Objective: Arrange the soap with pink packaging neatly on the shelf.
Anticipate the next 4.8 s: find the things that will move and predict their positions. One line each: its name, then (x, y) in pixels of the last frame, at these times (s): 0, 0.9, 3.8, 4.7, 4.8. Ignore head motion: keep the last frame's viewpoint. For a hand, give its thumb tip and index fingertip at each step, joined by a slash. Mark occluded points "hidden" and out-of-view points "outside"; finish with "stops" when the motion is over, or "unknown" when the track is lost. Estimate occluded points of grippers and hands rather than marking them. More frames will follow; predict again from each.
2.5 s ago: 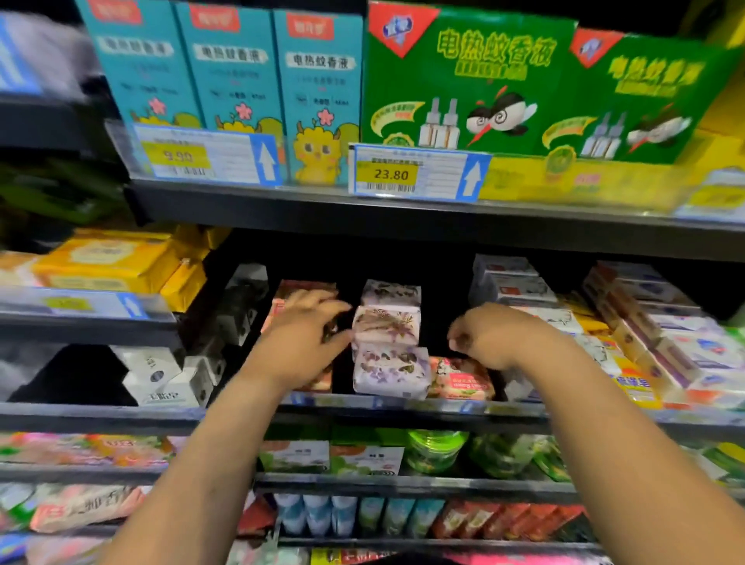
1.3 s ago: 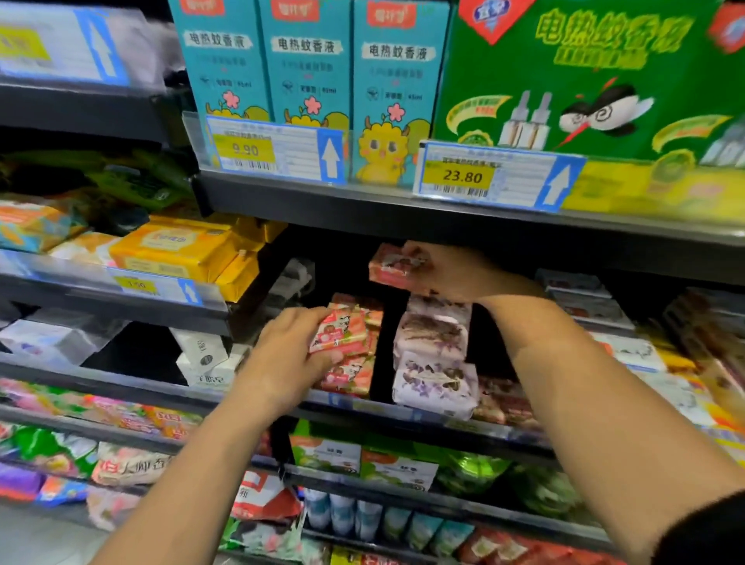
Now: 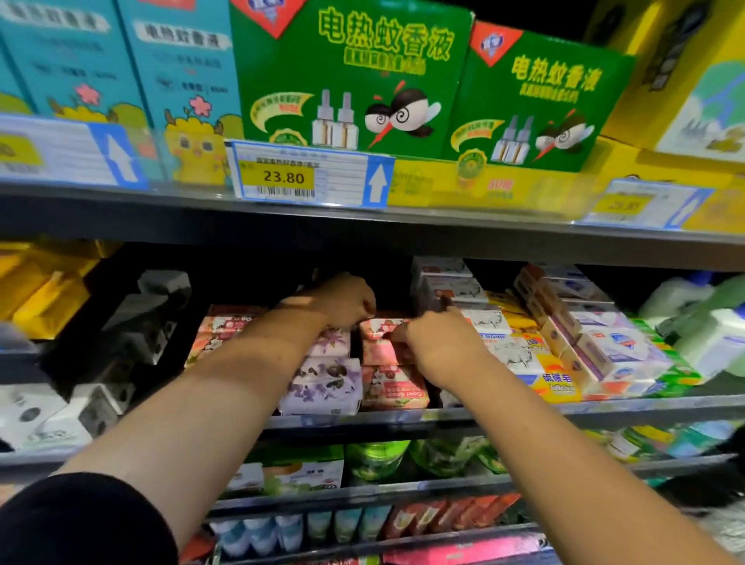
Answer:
pink soap pack: hidden hidden (387, 293) (388, 338) (384, 340)
pink soap pack: hidden hidden (315, 273) (398, 310) (399, 308)
left hand: (365, 315)/(369, 321) (364, 312)/(372, 312) (336, 265)/(316, 264) (401, 316)/(382, 305) (384, 315)/(387, 307)
right hand: (418, 348)/(397, 343) (384, 364)/(394, 369) (400, 304)/(408, 281) (409, 360)/(409, 345) (406, 358)/(408, 342)

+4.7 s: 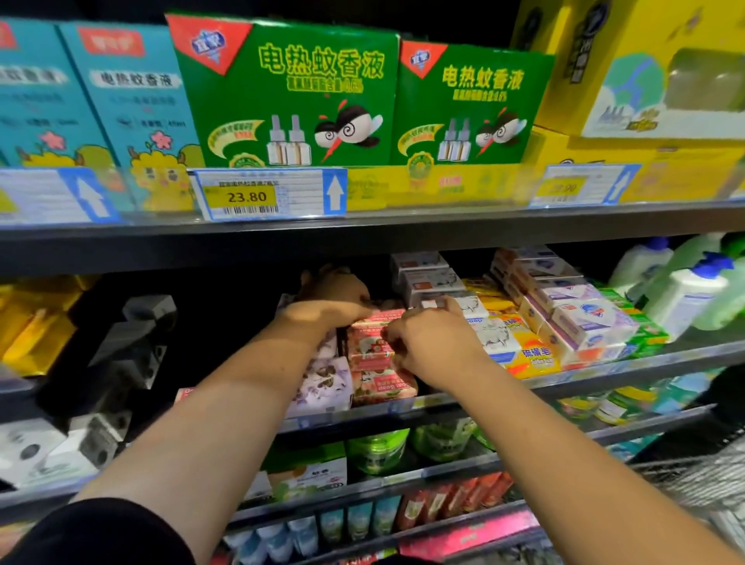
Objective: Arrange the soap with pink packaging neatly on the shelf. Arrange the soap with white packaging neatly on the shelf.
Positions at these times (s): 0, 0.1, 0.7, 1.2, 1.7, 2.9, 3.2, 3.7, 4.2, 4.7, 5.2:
pink soap pack: (374, 334) (370, 337) (385, 321) stops
pink soap pack: (186, 397) (189, 400) (199, 408) (188, 397) (375, 341) (405, 356) (389, 361) (363, 368) stops
white Goat Soap box: (494, 338) (494, 338) (494, 338) (494, 338) (494, 338) (494, 338) (485, 334) (502, 334) (524, 336) (528, 343) (519, 319)
left hand: (384, 312)/(366, 303) (368, 313)/(371, 305) (232, 409)/(226, 372) (217, 388)/(224, 383) (370, 330)/(369, 334) (431, 374)/(396, 313) (447, 354)/(432, 309) (477, 356)/(465, 310) (512, 368)/(494, 324) (524, 374)/(502, 329) (516, 345)/(482, 319)
right hand: (395, 352)/(394, 339) (393, 351)/(393, 336) (301, 366)/(293, 328) (322, 355)/(306, 334) (431, 327)/(422, 313) (489, 366)/(496, 313) (489, 361)/(501, 315) (503, 383)/(519, 335) (545, 321)/(517, 343) (533, 333)/(522, 332) (549, 340)/(524, 317)

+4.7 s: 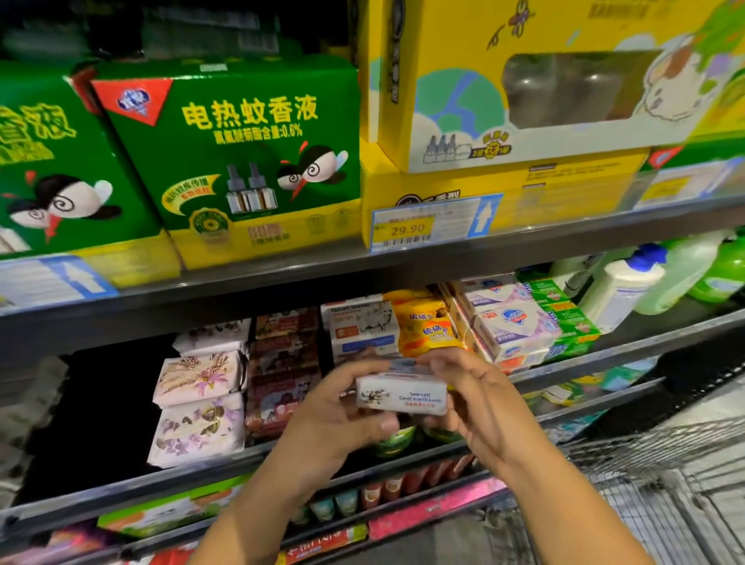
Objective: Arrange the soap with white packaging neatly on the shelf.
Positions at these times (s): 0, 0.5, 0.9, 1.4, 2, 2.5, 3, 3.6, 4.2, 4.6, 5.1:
white Goat Soap box: (402, 393) (381, 375) (397, 373) (406, 375) (397, 378) (393, 364) (361, 364) (455, 390) (619, 449) (665, 511) (646, 556)
left hand: (402, 422)/(389, 366) (383, 400)/(369, 355) (386, 407)/(376, 359) (388, 393)/(374, 349) (380, 388)/(368, 343) (374, 356)/(362, 329) (359, 400)/(338, 322) (363, 420)/(354, 339) (585, 469)/(576, 408) (639, 521)/(639, 488) (621, 553)/(623, 533)
right hand: (425, 367)/(413, 366) (415, 396)/(412, 352) (413, 388)/(417, 348) (411, 410)/(423, 347) (409, 368)/(416, 344) (418, 342)/(411, 333) (380, 356)/(380, 350) (450, 427)/(474, 368) (619, 488)/(637, 432) (671, 562)/(682, 510) outside

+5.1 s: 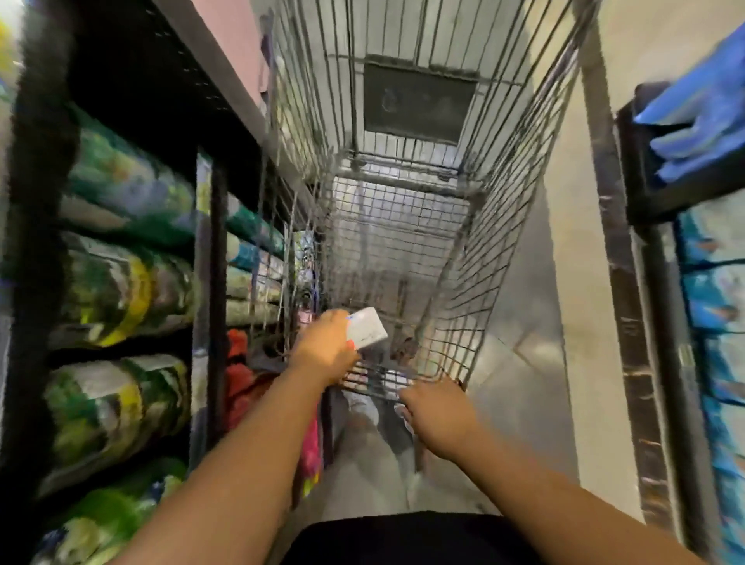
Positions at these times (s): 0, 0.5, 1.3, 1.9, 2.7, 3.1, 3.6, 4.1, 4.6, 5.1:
white Goat Soap box: (364, 328) (367, 337) (352, 336) (347, 339) (347, 339) hidden hidden hidden hidden hidden
left hand: (357, 350)/(345, 328) (347, 342)/(360, 324) (338, 354)/(342, 317) (340, 367)/(327, 370) outside unknown
right hand: (398, 407)/(408, 405) (406, 402)/(387, 375) (397, 401)/(385, 376) (400, 410)/(399, 397) outside unknown

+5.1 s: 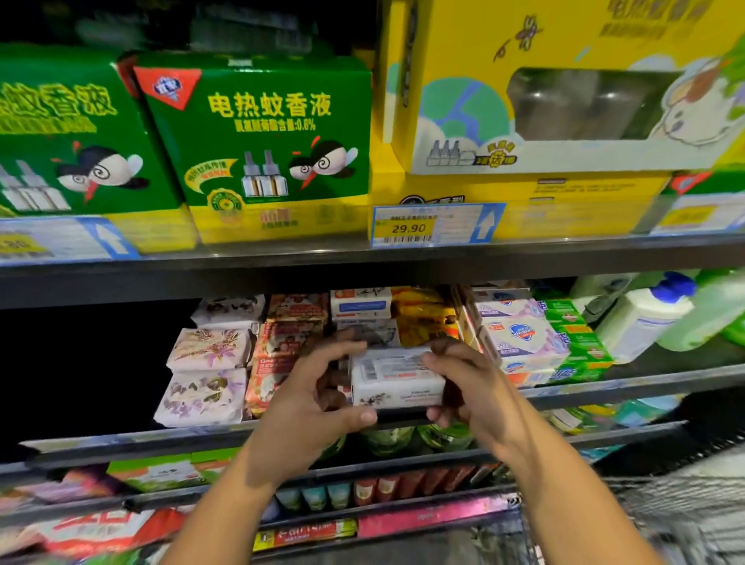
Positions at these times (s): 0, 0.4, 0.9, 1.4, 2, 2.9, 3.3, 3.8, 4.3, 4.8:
white Goat Soap box: (397, 377) (386, 367) (393, 376) (367, 374) (386, 372) (377, 368) (337, 361) (168, 368) (142, 400) (145, 404)
left hand: (381, 420)/(367, 348) (364, 385)/(357, 348) (373, 446)/(357, 338) (362, 387)/(342, 349) (381, 409)/(360, 341) (357, 338)/(363, 359) (335, 391)/(337, 335) (175, 398)/(167, 342) (121, 423)/(133, 370) (131, 390)/(137, 366)
right hand: (421, 356)/(420, 362) (435, 339)/(411, 367) (421, 352)/(409, 348) (387, 400)/(381, 357) (405, 398)/(410, 351) (396, 340)/(395, 369) (374, 370)/(354, 333) (223, 385)/(230, 350) (178, 384)/(165, 358) (176, 389)/(193, 364)

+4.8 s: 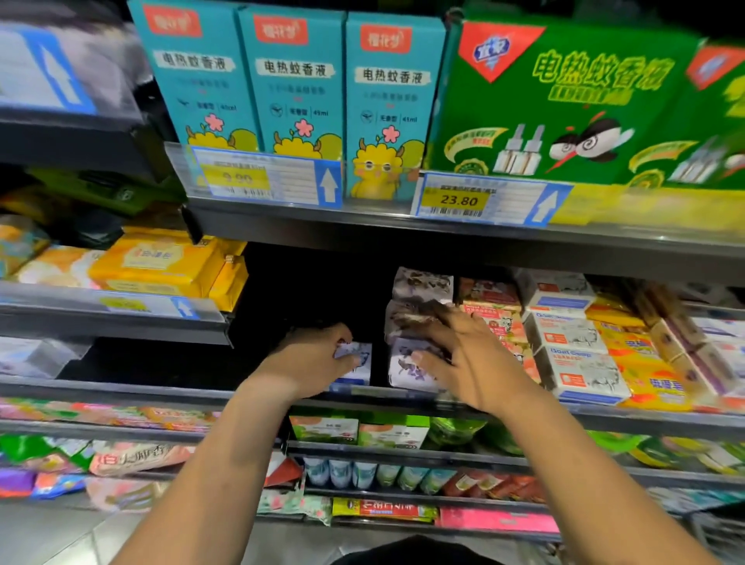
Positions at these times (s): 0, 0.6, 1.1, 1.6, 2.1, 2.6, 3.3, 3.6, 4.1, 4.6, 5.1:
white Goat Soap box: (349, 362) (326, 359) stops
white Goat Soap box: (555, 289) (555, 289) (555, 289) (551, 295) (561, 310) (584, 375) (513, 364) (479, 349) (471, 359) (456, 357) (501, 369)
left hand: (358, 347)/(351, 327) (421, 336)/(395, 315) (558, 356)/(529, 315) (570, 362)/(534, 321) (577, 361)/(536, 319) (600, 398)/(587, 342) (511, 401)/(519, 338) (482, 340)/(465, 324) (463, 368)/(468, 321) (490, 359)/(462, 329) (498, 407)/(480, 352)
right hand: (418, 354)/(411, 333) (524, 343)/(524, 323) (579, 347)/(591, 326) (572, 323)/(572, 299) (580, 331)/(591, 292) (619, 362)/(601, 348) (542, 346)/(529, 342) (503, 360)/(503, 334) (496, 330)/(470, 336) (473, 400)/(471, 353) (519, 389)/(521, 341)

